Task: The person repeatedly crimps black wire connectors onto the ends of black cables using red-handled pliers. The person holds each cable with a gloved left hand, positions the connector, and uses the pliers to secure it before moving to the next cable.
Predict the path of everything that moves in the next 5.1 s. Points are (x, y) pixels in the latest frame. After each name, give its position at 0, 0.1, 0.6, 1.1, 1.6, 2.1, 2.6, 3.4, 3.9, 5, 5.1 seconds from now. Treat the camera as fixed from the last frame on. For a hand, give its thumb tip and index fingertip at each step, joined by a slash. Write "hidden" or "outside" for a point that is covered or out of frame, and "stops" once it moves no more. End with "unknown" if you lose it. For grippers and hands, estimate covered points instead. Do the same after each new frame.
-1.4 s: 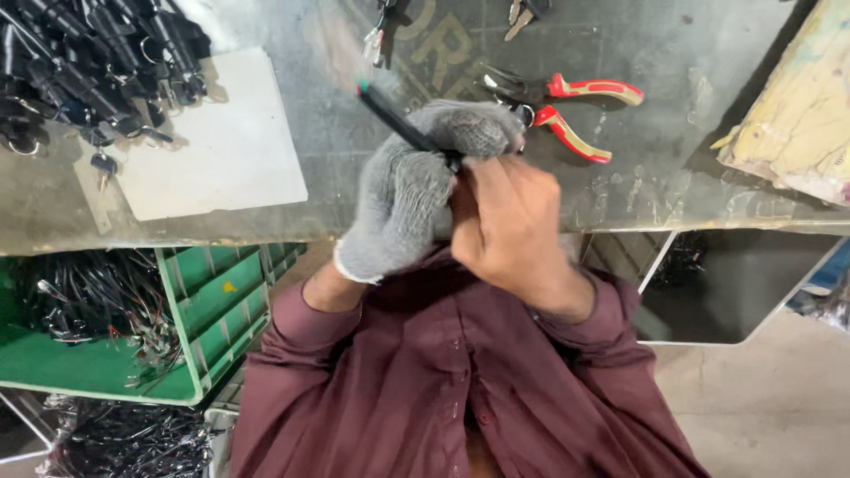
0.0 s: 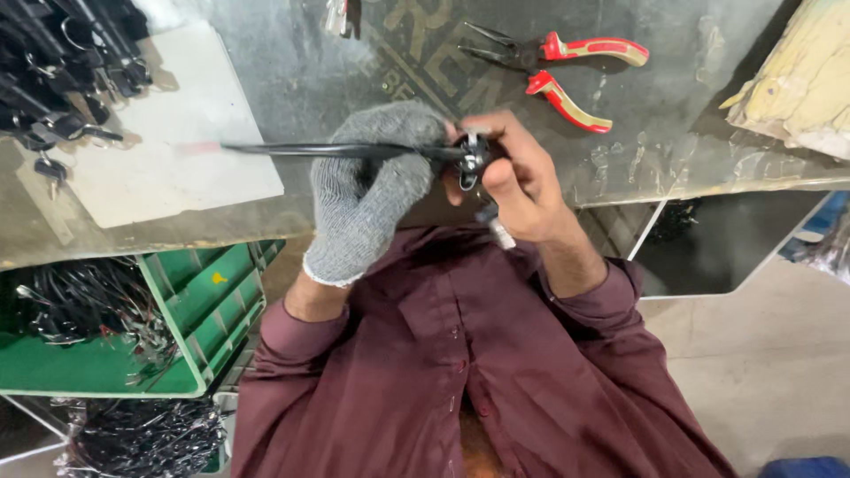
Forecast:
black cable with ignition switch and keys: (398, 151) (391, 148) (450, 95) (390, 130) (391, 114) (379, 105) (473, 160) (446, 131) (451, 115) hidden hidden
red-handled pliers: (547, 66) (547, 66) (547, 66) (547, 66) (547, 66) (547, 66) (483, 160) (477, 161) (463, 160) (495, 75) (495, 75)
left hand: (425, 167)/(415, 132) (426, 169)/(410, 130) (463, 182)/(439, 120) (450, 194)/(462, 163) (429, 154)/(441, 143) (394, 166)/(394, 132) (427, 184)/(413, 118) (437, 195)/(397, 125) (421, 172)/(395, 101) (344, 107)/(296, 37) (375, 119)/(328, 40)
right hand: (494, 167)/(465, 130) (483, 178)/(463, 133) (474, 140)/(460, 117) (457, 178)/(441, 166) (438, 167)/(419, 138) (500, 99)/(571, 30) (459, 164)/(479, 138) (461, 153)/(488, 148) (451, 165)/(465, 140) unknown

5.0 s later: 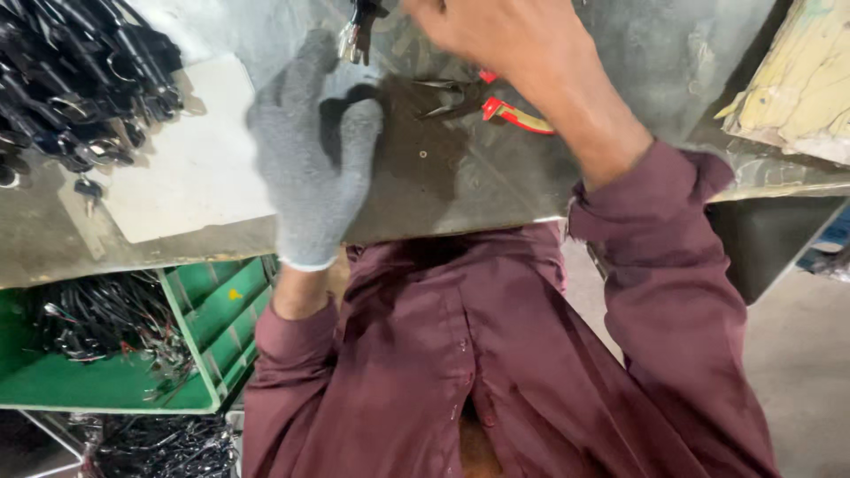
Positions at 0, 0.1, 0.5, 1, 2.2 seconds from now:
black cable with red and green wires and connector: hidden (394, 12) (447, 100) (440, 229) (590, 240)
left hand: (356, 126)/(313, 64) (384, 136)/(341, 66) (434, 230)/(447, 212) (275, 162)/(356, 145) (570, 302)/(548, 226)

